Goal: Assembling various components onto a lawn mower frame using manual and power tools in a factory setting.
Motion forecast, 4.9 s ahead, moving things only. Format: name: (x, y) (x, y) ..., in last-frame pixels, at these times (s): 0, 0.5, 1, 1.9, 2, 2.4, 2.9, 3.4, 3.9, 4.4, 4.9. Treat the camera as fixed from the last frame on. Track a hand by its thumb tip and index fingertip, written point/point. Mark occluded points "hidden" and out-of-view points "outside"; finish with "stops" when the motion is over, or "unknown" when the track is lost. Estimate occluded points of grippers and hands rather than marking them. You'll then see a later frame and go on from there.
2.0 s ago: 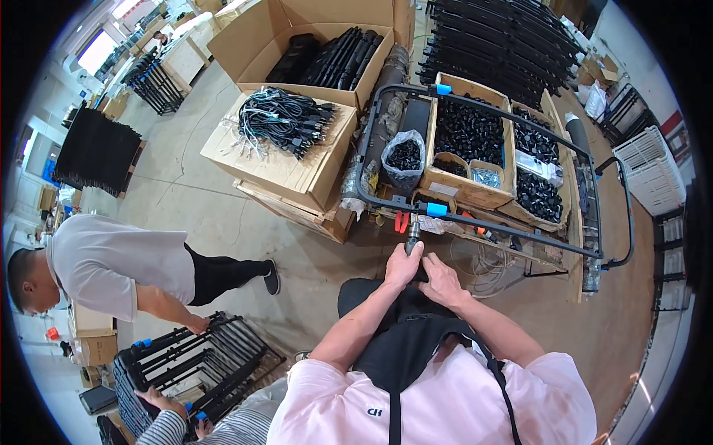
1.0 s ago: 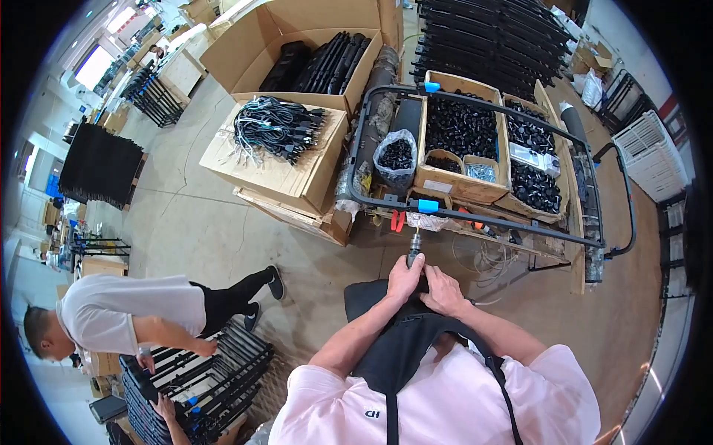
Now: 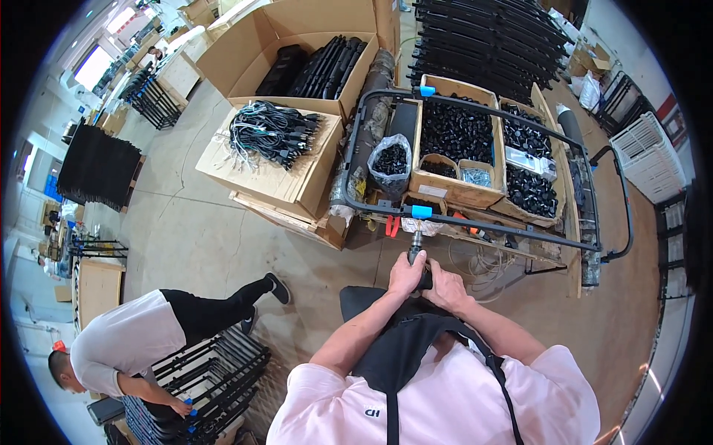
black power drill: (418, 260) (418, 255) (419, 263) (463, 282) (490, 284) (536, 254) (547, 248) stops
black round threaded foot: hidden hidden hidden hidden hidden hidden hidden (519, 178) (555, 151) (570, 140) (572, 144)
black round threaded foot: hidden hidden hidden hidden hidden hidden hidden hidden (541, 198) (574, 239) (584, 245)
left hand: (421, 252)/(413, 262) (423, 246)/(414, 255) (430, 252)/(420, 258) (455, 279)/(447, 280) (466, 275)/(460, 275) (514, 212)/(511, 211) (503, 207)/(498, 198) (525, 179)/(521, 179) (558, 150)/(556, 148) (571, 141)/(571, 138) (572, 146)/(576, 146)
right hand: (424, 293)/(431, 261) (425, 288)/(427, 260) (424, 291)/(428, 265) (461, 310)/(473, 292) (482, 307)/(495, 294) (530, 270)/(543, 263) (527, 258)/(537, 253) (543, 208)/(541, 205) (538, 205)/(540, 202) (572, 240)/(573, 237) (582, 249)/(585, 244)

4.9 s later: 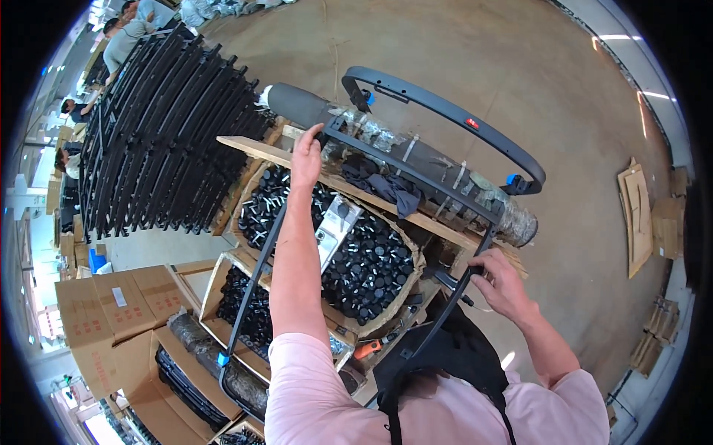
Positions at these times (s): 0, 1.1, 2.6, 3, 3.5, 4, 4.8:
black round threaded foot: (477, 269) (503, 223) (503, 226) (501, 230) (498, 229) (499, 228) (500, 222)
left hand: (322, 139)/(325, 125) (320, 132)/(317, 123) (328, 132)/(323, 121) (337, 130)/(314, 113) (313, 128)/(281, 119) (330, 129)/(316, 140) (337, 232)/(332, 230)
right hand: (478, 280)/(476, 265) (497, 228)/(504, 220) (512, 236)/(514, 231) (499, 236)/(511, 229) (492, 232)/(510, 232) (494, 233)/(511, 231) (495, 223)/(510, 221)

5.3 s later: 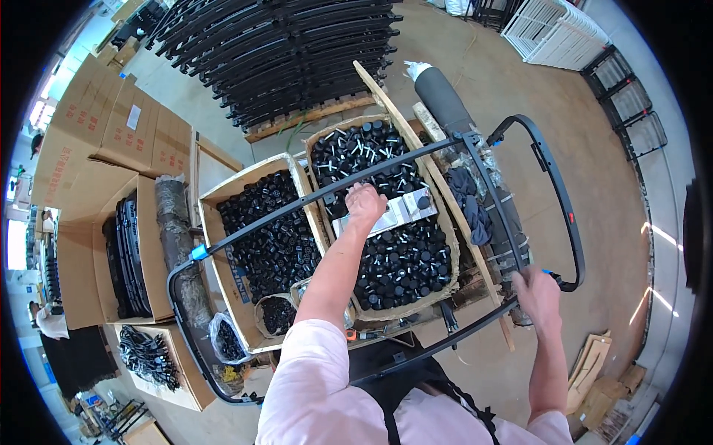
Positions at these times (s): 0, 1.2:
black threaded knob: (356, 190) (327, 205)
left hand: (383, 198)/(368, 192) (365, 356)/(359, 339)
right hand: (516, 277)/(524, 281) (342, 210)/(330, 199)

